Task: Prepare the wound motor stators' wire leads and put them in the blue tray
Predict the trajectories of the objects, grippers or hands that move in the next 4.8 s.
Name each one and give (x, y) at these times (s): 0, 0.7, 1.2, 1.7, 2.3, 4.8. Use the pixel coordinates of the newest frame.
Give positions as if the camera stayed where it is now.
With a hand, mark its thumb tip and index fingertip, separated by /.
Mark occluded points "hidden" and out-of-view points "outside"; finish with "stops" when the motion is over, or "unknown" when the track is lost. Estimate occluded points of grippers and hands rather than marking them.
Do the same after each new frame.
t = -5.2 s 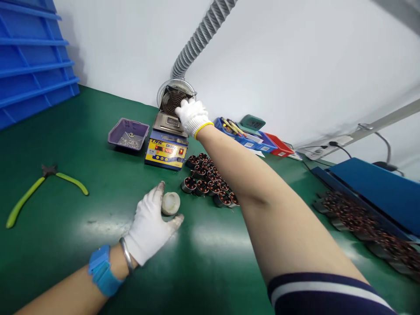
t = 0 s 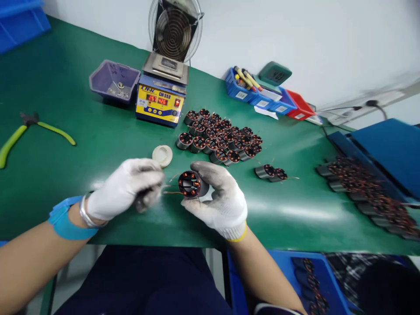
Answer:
copper-wound motor stator: (192, 184) (179, 183) (180, 166) (174, 161) (180, 154) (317, 287)
left hand: (168, 171)/(155, 185) (163, 166)/(157, 174) (163, 169)/(159, 139) (164, 166)/(163, 145) (165, 164)/(163, 145) unknown
right hand: (183, 200)/(195, 172) (176, 194)/(181, 174) (180, 174)/(176, 158) (175, 169)/(171, 153) (181, 157)/(175, 156) (311, 280)/(328, 288)

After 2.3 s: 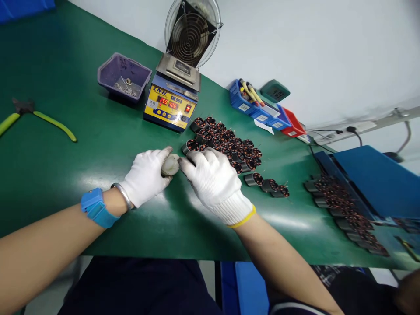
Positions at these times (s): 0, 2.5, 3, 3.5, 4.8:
copper-wound motor stator: (188, 162) (298, 295) hidden hidden hidden
copper-wound motor stator: (269, 186) (269, 186) (271, 185) (186, 204) (178, 193)
right hand: (190, 165)/(183, 163) (293, 289)/(307, 297) (273, 188)/(277, 173) (191, 227)/(201, 201) (263, 237)/(272, 259)

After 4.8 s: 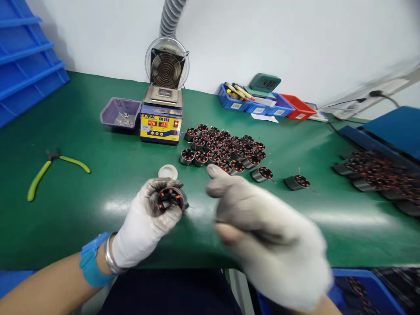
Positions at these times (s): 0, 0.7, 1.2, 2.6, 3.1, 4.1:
copper-wound motor stator: (171, 200) (194, 200) (189, 203) (187, 214) (194, 207) (193, 180)
left hand: (181, 199)/(168, 180) (168, 206)/(169, 213) (180, 211)/(184, 209) (176, 211)/(186, 196) (177, 206)/(173, 211) (168, 185)/(168, 162)
right hand: (220, 221)/(226, 238) (192, 206)/(191, 186) (190, 210)/(185, 191) (189, 215)/(182, 200) (193, 214)/(193, 194) (184, 189)/(181, 174)

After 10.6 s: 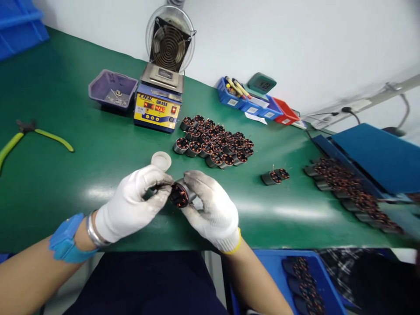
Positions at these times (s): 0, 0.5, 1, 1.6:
copper-wound motor stator: (182, 192) (193, 191) (195, 178) (186, 173)
left hand: (166, 190)/(168, 187) (171, 201)/(159, 209) (167, 174)/(156, 174) (159, 164)/(153, 172)
right hand: (185, 199)/(181, 179) (191, 195)/(197, 177) (189, 187)/(193, 172) (182, 181)/(182, 167)

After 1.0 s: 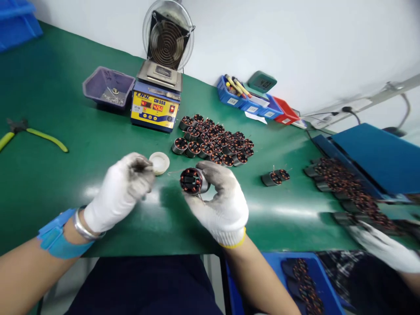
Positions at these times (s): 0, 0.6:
copper-wound motor stator: (194, 180) (185, 175)
left hand: (164, 177)/(153, 177) (156, 166)/(150, 174)
right hand: (188, 190)/(192, 175) (180, 184)/(181, 169)

